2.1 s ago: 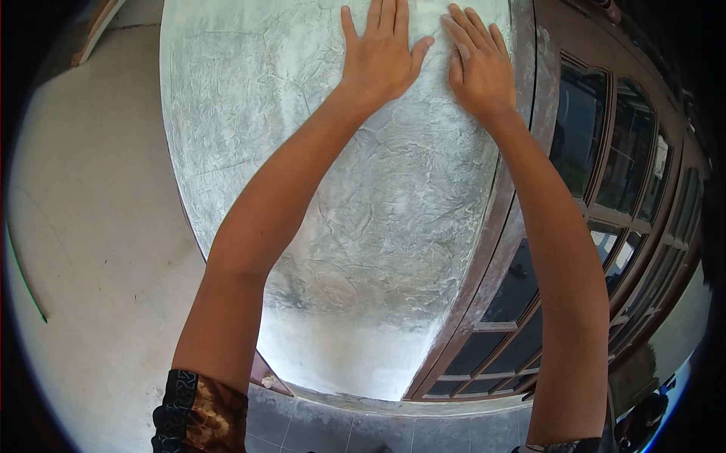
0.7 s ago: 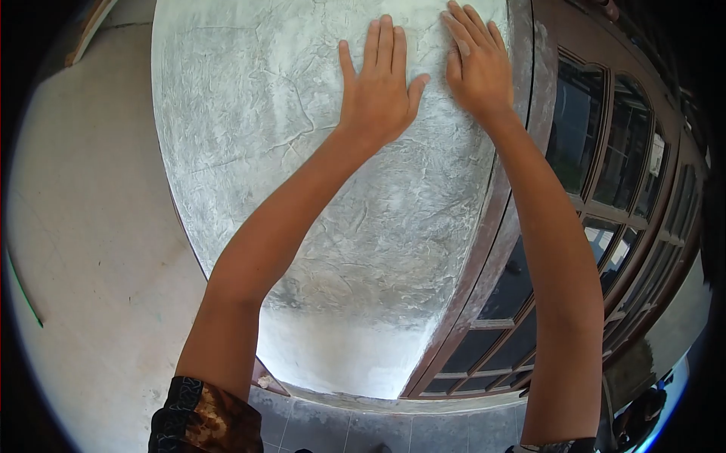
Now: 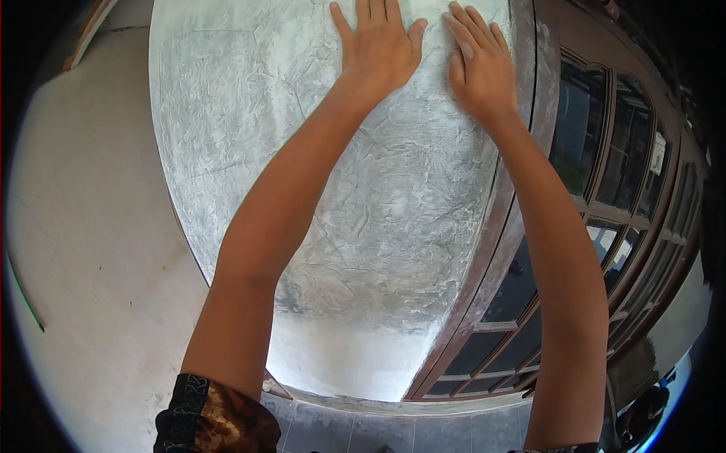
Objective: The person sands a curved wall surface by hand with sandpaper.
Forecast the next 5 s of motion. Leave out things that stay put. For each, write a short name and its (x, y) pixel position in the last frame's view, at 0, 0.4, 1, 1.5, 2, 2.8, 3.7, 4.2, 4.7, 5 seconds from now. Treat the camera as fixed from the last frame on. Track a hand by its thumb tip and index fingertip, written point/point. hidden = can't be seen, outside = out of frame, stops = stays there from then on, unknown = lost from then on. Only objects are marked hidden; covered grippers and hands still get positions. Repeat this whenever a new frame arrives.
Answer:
left hand: (423, 30)/outside (433, 43)/(389, 1) (430, 25)/outside (417, 8)/outside (427, 71)/(387, 15) (427, 58)/(395, 11) (408, 43)/(387, 6) (403, 6)/outside (410, 51)/(394, 14) (407, 8)/outside

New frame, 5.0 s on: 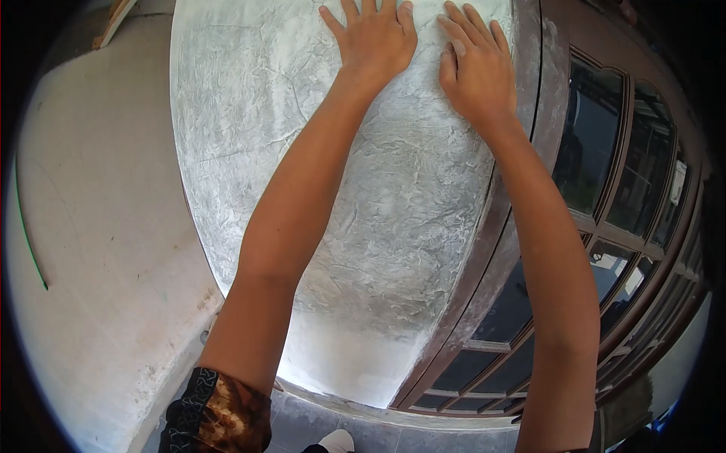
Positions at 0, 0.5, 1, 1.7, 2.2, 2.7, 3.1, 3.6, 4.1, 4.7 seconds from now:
left hand: (403, 5)/outside (417, 56)/(401, 17) (412, 23)/outside (413, 74)/(401, 33) (405, 11)/outside (417, 31)/outside (419, 35)/outside unknown

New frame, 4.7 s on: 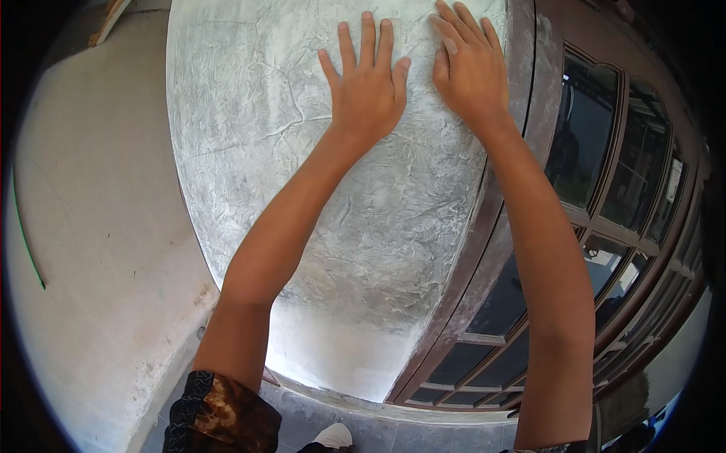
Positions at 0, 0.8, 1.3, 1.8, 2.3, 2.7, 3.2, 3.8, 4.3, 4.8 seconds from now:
small gray sandpaper piece: hidden hidden hidden hidden hidden hidden hidden hidden (381, 49) (387, 18)
left hand: (408, 63)/(389, 22) (405, 63)/(386, 25) (400, 1)/outside (401, 7)/outside (399, 58)/(386, 18) (400, 63)/(383, 25) (414, 31)/outside (342, 29)/outside stops
right hand: (442, 49)/(436, 18) (440, 50)/(435, 20) (439, 51)/(433, 19) (436, 51)/(430, 18) (440, 53)/(432, 20) (446, 52)/(429, 22) (384, 15)/outside (383, 16)/outside (365, 79)/(374, 47) (377, 46)/(376, 17)

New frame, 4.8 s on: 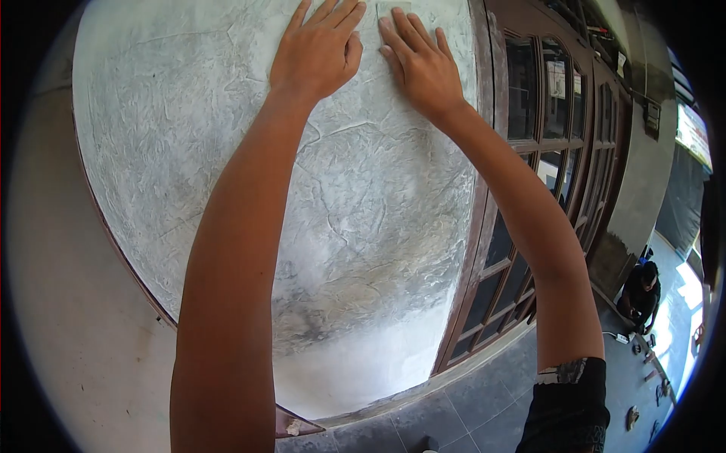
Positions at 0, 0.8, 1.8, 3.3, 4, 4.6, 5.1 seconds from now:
small gray sandpaper piece: (392, 23) (393, 10) (383, 74) (385, 63) (392, 15) (399, 20) (391, 5)
right hand: (382, 49)/(380, 22) (381, 32)/(384, 5) (370, 112)/(371, 81) (372, 97)/(374, 66) (381, 48)/(383, 18) (394, 40)/(394, 14) (376, 20)/(381, 1)

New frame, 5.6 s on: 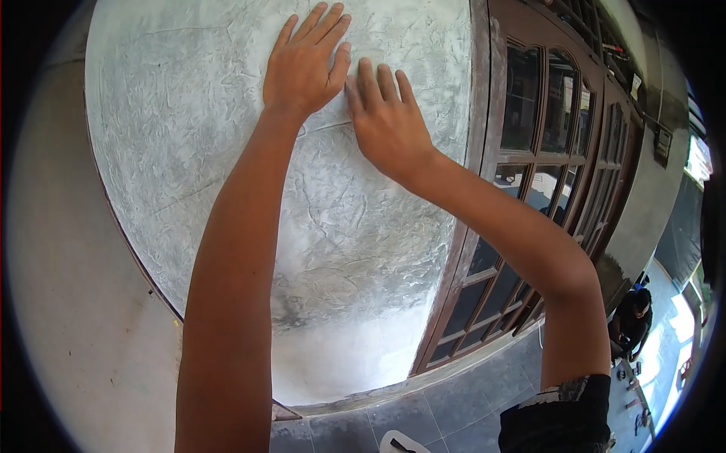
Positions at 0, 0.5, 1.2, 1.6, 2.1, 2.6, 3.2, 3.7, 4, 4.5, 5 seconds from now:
small gray sandpaper piece: (365, 75) (371, 44) (366, 62) (362, 72) (368, 56) (373, 41) (393, 11) (387, 21) (384, 30) (379, 45) (384, 36)
right hand: (357, 109)/(355, 78) (362, 78)/(364, 49) (366, 81)/(365, 52) (359, 105)/(353, 74) (378, 30)/(383, 12) (363, 75)/(364, 45) (383, 27)/(386, 0) (367, 51)/(374, 22) (377, 22)/outside (367, 76)/(368, 46) (374, 65)/(374, 39)

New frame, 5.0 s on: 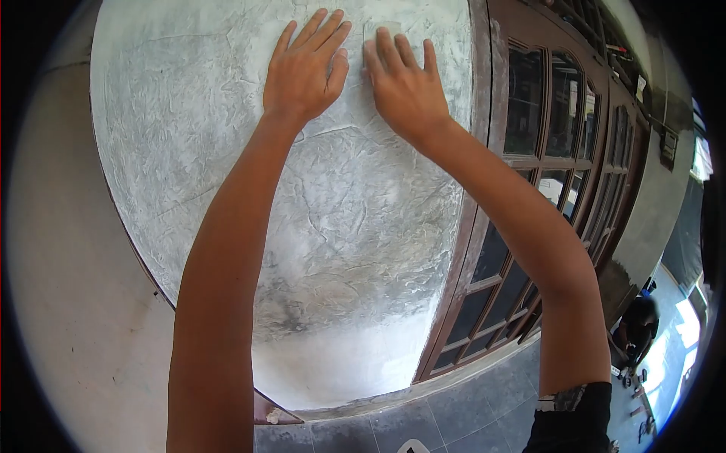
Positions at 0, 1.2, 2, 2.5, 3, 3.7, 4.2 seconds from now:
small gray sandpaper piece: (381, 40) (394, 13) (387, 11) (384, 39) (387, 43) (392, 66) (389, 17)
left hand: (339, 49)/(347, 21) (342, 53)/(348, 17) (341, 52)/(348, 18) (337, 53)/(345, 18) (335, 45)/(352, 17) (328, 51)/(338, 17) (335, 33)/(347, 3)
right hand: (372, 69)/(372, 44) (383, 25)/(387, 3) (379, 19)/outside (367, 75)/(368, 42) (355, 90)/(373, 40) (353, 116)/(374, 55) (346, 62)/(372, 10)

